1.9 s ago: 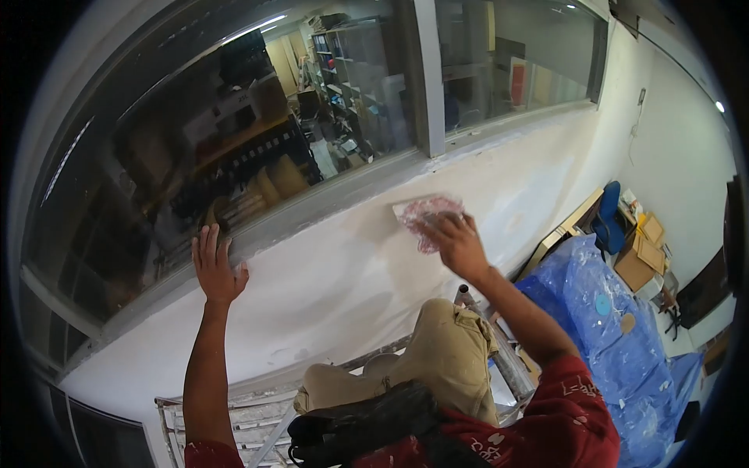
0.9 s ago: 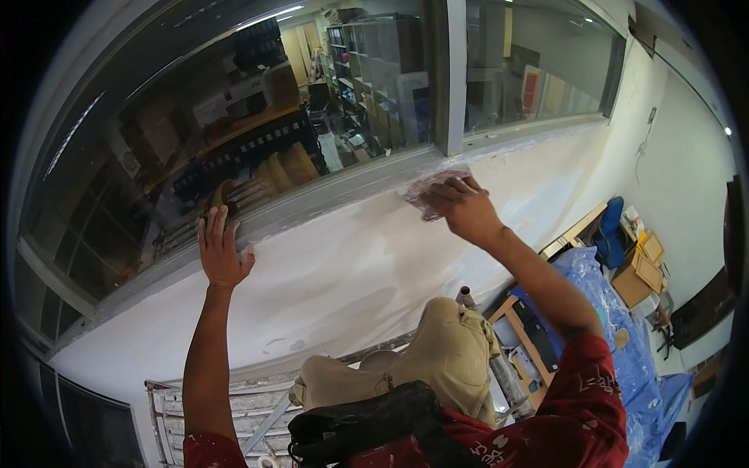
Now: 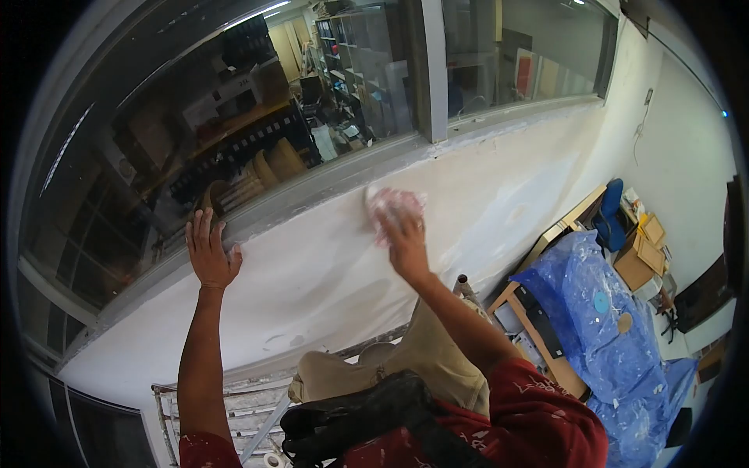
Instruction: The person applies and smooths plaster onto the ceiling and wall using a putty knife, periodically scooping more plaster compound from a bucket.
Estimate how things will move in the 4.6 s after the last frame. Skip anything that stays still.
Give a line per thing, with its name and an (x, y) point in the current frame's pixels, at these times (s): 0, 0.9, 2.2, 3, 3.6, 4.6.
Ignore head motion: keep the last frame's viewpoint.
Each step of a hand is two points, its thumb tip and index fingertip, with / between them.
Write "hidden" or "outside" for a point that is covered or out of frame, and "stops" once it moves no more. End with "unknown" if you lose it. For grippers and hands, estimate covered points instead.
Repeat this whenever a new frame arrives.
wide red plastic plaster scraper: (394, 212) (427, 206) (444, 182) (455, 168) (452, 176) (472, 218)
right hand: (397, 239)/(382, 211) (440, 231)/(409, 217) (462, 203)/(436, 186) (475, 185)/(453, 170) (462, 207)/(459, 174) (488, 226)/(479, 215)

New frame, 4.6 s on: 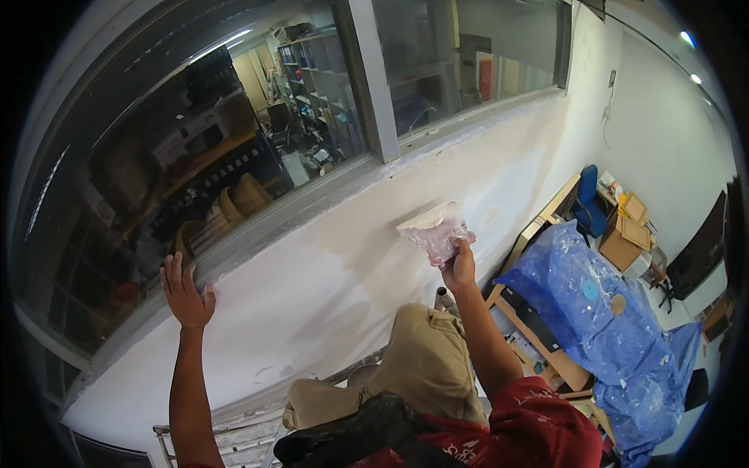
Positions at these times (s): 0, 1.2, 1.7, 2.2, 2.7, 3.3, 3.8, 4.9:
wide red plastic plaster scraper: (437, 232) (422, 234) (444, 179) (461, 205) (431, 242) (464, 169) (445, 224) (433, 145)
right hand: (453, 238)/(444, 228) (422, 262)/(429, 234) (442, 200)/(451, 172) (458, 226)/(468, 196) (441, 266)/(435, 240) (465, 192)/(470, 166) (457, 231)/(452, 226) (458, 146)/(438, 144)

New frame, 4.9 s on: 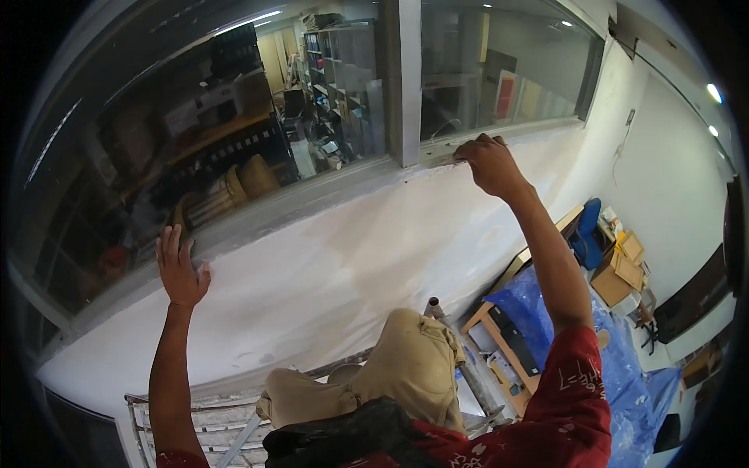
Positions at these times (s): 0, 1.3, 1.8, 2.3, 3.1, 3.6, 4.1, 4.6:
wide red plastic plaster scraper: (454, 157) (447, 151) (445, 157) (365, 298) (269, 356) (278, 368) stops
small metal putty knife: hidden hidden hidden hidden (335, 382) (354, 377) (333, 399) (340, 388)
right hand: (478, 162)/(459, 157) (468, 154)/(447, 148) (469, 161)/(455, 152) (381, 288)/(371, 284) (285, 348)/(295, 354) (359, 377)/(360, 365) (339, 406)/(329, 403) (344, 389)/(338, 382)

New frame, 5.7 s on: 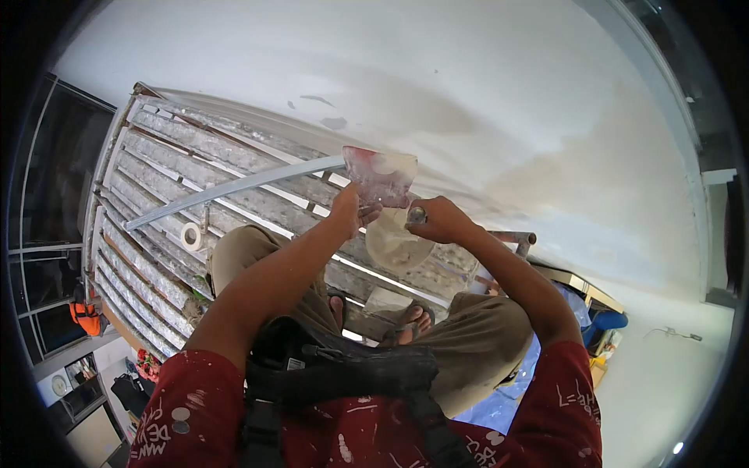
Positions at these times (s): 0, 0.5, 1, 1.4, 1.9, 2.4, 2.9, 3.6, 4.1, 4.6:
wide red plastic plaster scraper: (380, 177) (375, 187) (381, 196) (382, 196) (382, 199) (379, 195) (378, 194) (383, 166) (419, 173) (407, 165)
small metal putty knife: (414, 218) (417, 223) (427, 227) (429, 229) (428, 241) (409, 232) (410, 229) (470, 218) (504, 192) (468, 210)
left hand: (361, 182)/(369, 184) (352, 196)/(361, 201) (366, 207)/(371, 217) (364, 208)/(368, 218) (365, 208)/(368, 219) (361, 206)/(367, 217) (361, 202)/(368, 211) (364, 170)/(369, 168) (379, 143)/(395, 145) (369, 128)/(386, 133)
right hand: (410, 228)/(414, 215) (424, 229)/(426, 214) (444, 223)/(444, 223) (445, 224)/(441, 224) (445, 234)/(440, 234) (420, 227)/(417, 224) (425, 215)/(419, 222) (502, 224)/(484, 220) (517, 224)/(509, 192) (484, 243)/(481, 218)

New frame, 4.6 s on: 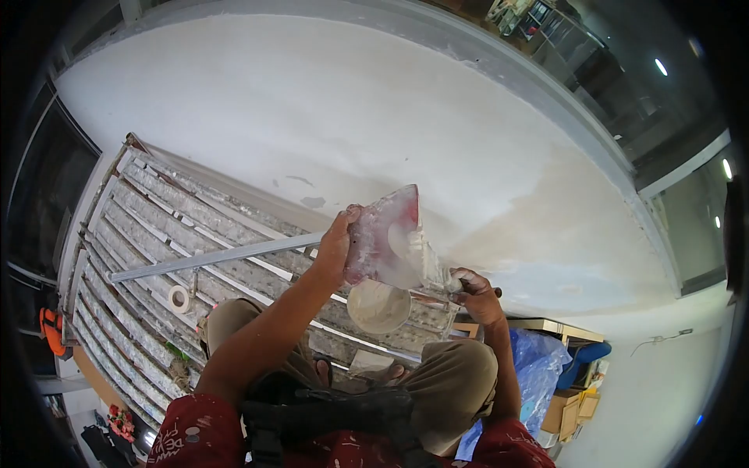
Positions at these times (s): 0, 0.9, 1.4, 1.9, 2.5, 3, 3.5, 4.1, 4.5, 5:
wide red plastic plaster scraper: (386, 240) (414, 223) (488, 257) (610, 287) (621, 249) (635, 283) (632, 253) (638, 253) (627, 281) (604, 237)
small metal putty knife: (437, 273) (415, 286) hidden hidden hidden hidden hidden hidden hidden hidden
left hand: (356, 211)/(369, 215) (373, 234)/(380, 225) (459, 295)/(453, 300) (555, 120)/(584, 120) (553, 126)/(592, 135) (567, 129)/(603, 138) (559, 126)/(595, 135) (564, 126)/(595, 134) (562, 122)/(598, 136) (566, 126)/(601, 140)
right hand: (453, 298)/(448, 278) (421, 298)/(418, 285) (489, 288)/(486, 279) (597, 287)/(607, 285) (604, 250)/(624, 254) (627, 288)/(636, 283) (619, 260)/(636, 256) (622, 259)/(643, 253) (613, 293)/(637, 284) (584, 264)/(612, 240)

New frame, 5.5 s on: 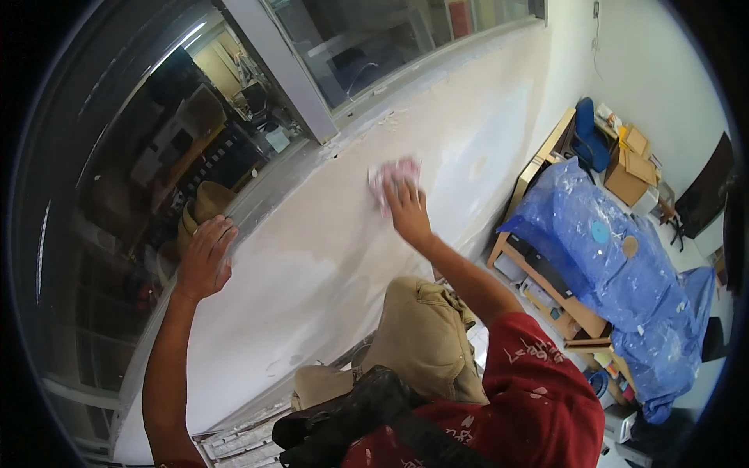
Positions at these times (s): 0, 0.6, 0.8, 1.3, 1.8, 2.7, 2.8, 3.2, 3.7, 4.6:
wide red plastic plaster scraper: (394, 181) (356, 163) (406, 171) (390, 192) (396, 127) (441, 165) (445, 125) (356, 190) (382, 188) (379, 147)
right hand: (396, 204)/(387, 179) (361, 194)/(362, 156) (408, 191)/(404, 153) (400, 219)/(387, 189) (396, 155)/(403, 122) (442, 184)/(441, 153) (443, 150)/(449, 118) (369, 220)/(357, 185) (390, 210)/(370, 192) (404, 169)/(373, 146)

